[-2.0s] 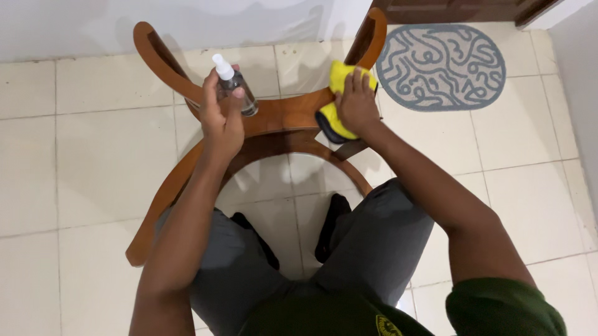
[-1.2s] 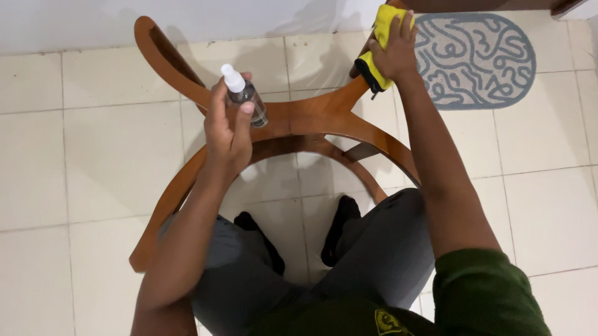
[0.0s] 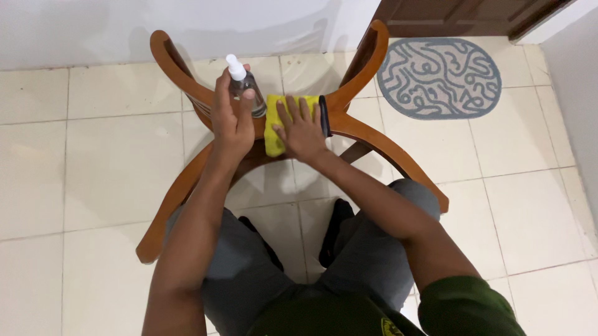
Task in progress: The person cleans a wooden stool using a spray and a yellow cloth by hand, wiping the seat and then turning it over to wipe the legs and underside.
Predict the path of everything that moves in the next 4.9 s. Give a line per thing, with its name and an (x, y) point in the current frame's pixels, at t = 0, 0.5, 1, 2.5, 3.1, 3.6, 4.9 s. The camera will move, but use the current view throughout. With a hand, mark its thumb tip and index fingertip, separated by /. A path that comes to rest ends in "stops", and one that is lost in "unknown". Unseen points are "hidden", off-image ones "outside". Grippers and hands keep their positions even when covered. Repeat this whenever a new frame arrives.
clear spray bottle with white nozzle: (246, 88) (288, 101) (332, 98) (335, 94) (327, 111) (321, 107) (351, 77)
yellow cloth with dark edging: (295, 123) (300, 117) (297, 115) (225, 108) (188, 77) (189, 82) (292, 112)
left hand: (250, 87)/(239, 62) (294, 102)/(280, 83) (304, 105)/(294, 91) (265, 101)/(262, 96) (209, 76)/(201, 63) (187, 74)/(171, 55) (319, 100)/(310, 91)
right hand: (276, 125)/(282, 100) (307, 134)/(307, 91) (316, 114)/(319, 100) (326, 106)/(327, 91) (319, 123)/(313, 103) (310, 120)/(305, 99) (333, 91)/(334, 70)

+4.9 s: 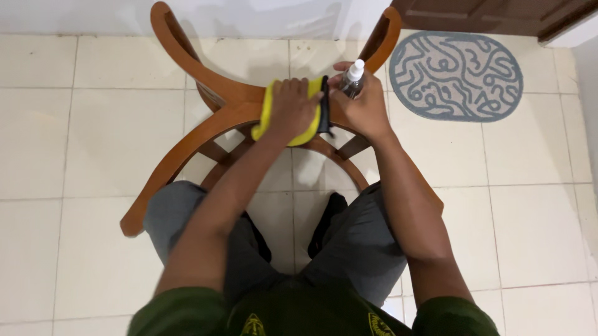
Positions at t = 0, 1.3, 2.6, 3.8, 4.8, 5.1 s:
clear spray bottle with white nozzle: (352, 81) (268, 93) (263, 104) (252, 109) (297, 119) (313, 104)
yellow cloth with dark edging: (292, 111) (335, 111) (353, 89) (260, 102) (248, 124) (255, 120)
left hand: (321, 101)/(312, 91) (281, 84)/(283, 84) (274, 97)/(272, 91) (261, 106)/(259, 97) (284, 111)/(278, 88) (286, 124)/(273, 96)
right hand: (332, 94)/(336, 73) (292, 126)/(319, 89) (323, 100)/(343, 83) (245, 116)/(264, 95) (286, 131)/(287, 119) (301, 108)/(312, 103)

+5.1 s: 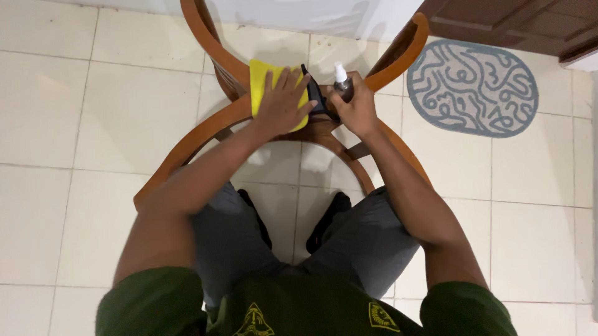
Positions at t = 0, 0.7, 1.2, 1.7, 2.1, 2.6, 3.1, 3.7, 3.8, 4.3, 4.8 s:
clear spray bottle with white nozzle: (343, 85) (342, 86) (343, 85) (321, 99) (327, 98) (334, 94) (337, 93) (332, 90) (331, 93) (338, 84) (335, 82)
yellow cloth with dark edging: (283, 96) (255, 81) (261, 87) (264, 83) (266, 85) (260, 84) (215, 48) (218, 47) (223, 53) (253, 80) (267, 87)
left hand: (312, 103)/(304, 74) (288, 114)/(271, 63) (276, 125)/(281, 83) (276, 91)/(273, 82) (291, 103)/(293, 94) (286, 91)/(273, 65) (242, 53)/(226, 32) (228, 55)/(221, 41) (231, 62)/(225, 45) (260, 87)/(267, 63) (274, 98)/(286, 74)
right hand: (331, 88)/(342, 85) (323, 87)/(336, 88) (324, 87)/(336, 87) (307, 107)/(313, 99) (313, 106)/(316, 93) (320, 101)/(326, 92) (321, 98)/(328, 89) (321, 96)/(328, 88) (320, 96)/(329, 89) (327, 91)/(337, 87) (326, 90)/(337, 86)

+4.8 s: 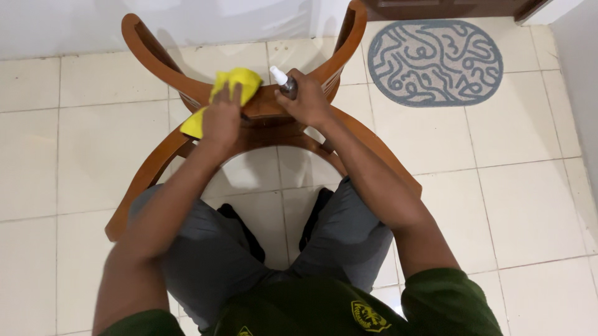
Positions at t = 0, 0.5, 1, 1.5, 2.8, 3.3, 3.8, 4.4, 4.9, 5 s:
clear spray bottle with white nozzle: (285, 84) (286, 85) (287, 88) (289, 84) (305, 76) (311, 70) (313, 67) stops
yellow cloth with dark edging: (222, 101) (218, 100) (232, 109) (219, 110) (212, 112) (249, 113) (250, 111) (225, 113) (258, 109) (272, 106)
left hand: (233, 111)/(238, 85) (248, 116)/(234, 84) (253, 97)/(244, 77) (231, 91)/(226, 79) (224, 107)/(226, 80) (271, 106)/(262, 78) (265, 97)/(257, 82) (248, 109)/(236, 80) (281, 92)/(268, 86) (296, 93)/(282, 81)
right hand: (277, 93)/(288, 87) (278, 94)/(288, 87) (279, 96)/(290, 90) (280, 93)/(291, 87) (293, 83)/(301, 76) (297, 78)/(304, 71) (300, 77)/(308, 71) (299, 78)/(308, 74) (296, 75)/(303, 69) (296, 74)/(303, 67)

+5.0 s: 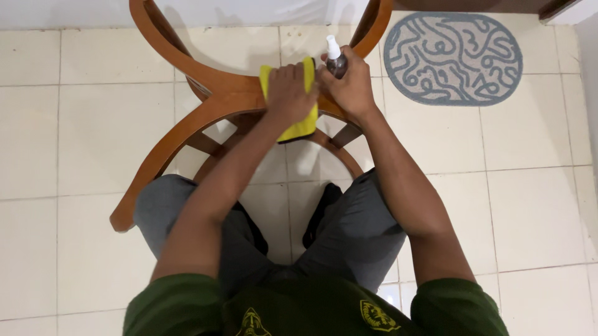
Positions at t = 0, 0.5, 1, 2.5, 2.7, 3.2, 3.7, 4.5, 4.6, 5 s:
clear spray bottle with white nozzle: (336, 59) (336, 59) (340, 61) (237, 98) (238, 99) (250, 109) stops
yellow cloth with dark edging: (291, 99) (318, 104) (321, 99) (289, 90) (316, 84) (370, 51) (358, 51) (332, 65) (316, 77) (312, 84)
left hand: (314, 87)/(300, 73) (347, 94)/(341, 63) (321, 50)/(325, 37) (232, 54)/(245, 75) (239, 57)/(251, 87) (260, 68)/(262, 103) (263, 66)/(263, 101) (261, 68)/(264, 100) (261, 68)/(264, 101) (258, 65)/(265, 98)
right hand: (319, 67)/(327, 61) (319, 64)/(326, 60) (323, 62)/(333, 60) (256, 101)/(273, 71) (287, 81)/(307, 55) (357, 40)/(382, 22) (345, 59)/(355, 40) (342, 50)/(336, 54) (311, 60)/(321, 44) (276, 95)/(283, 67)

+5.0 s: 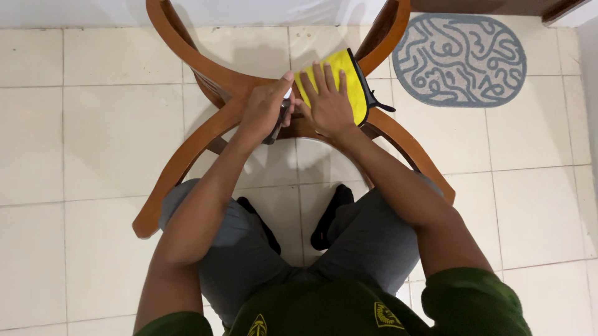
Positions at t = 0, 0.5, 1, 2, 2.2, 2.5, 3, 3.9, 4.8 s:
clear spray bottle with white nozzle: (278, 118) (277, 116) (271, 124) (268, 123) (268, 122) (271, 120) (273, 118) (272, 115) (264, 108)
yellow cloth with dark edging: (334, 90) (336, 92) (336, 104) (376, 50) (380, 38) (388, 33) (376, 62) (326, 98) (316, 103)
left hand: (287, 73)/(291, 106) (288, 73)/(289, 105) (289, 80)/(284, 114) (285, 80)/(281, 113) (286, 80)/(282, 113) (288, 81)/(283, 114) (291, 77)/(285, 110) (290, 74)/(287, 105) (276, 63)/(277, 96)
right hand: (297, 101)/(304, 73) (305, 81)/(322, 63) (300, 114)/(315, 82) (352, 37)/(392, 9) (356, 37)/outside (375, 24)/outside (356, 63)/(364, 45) (282, 118)/(310, 81) (276, 120)/(302, 89)

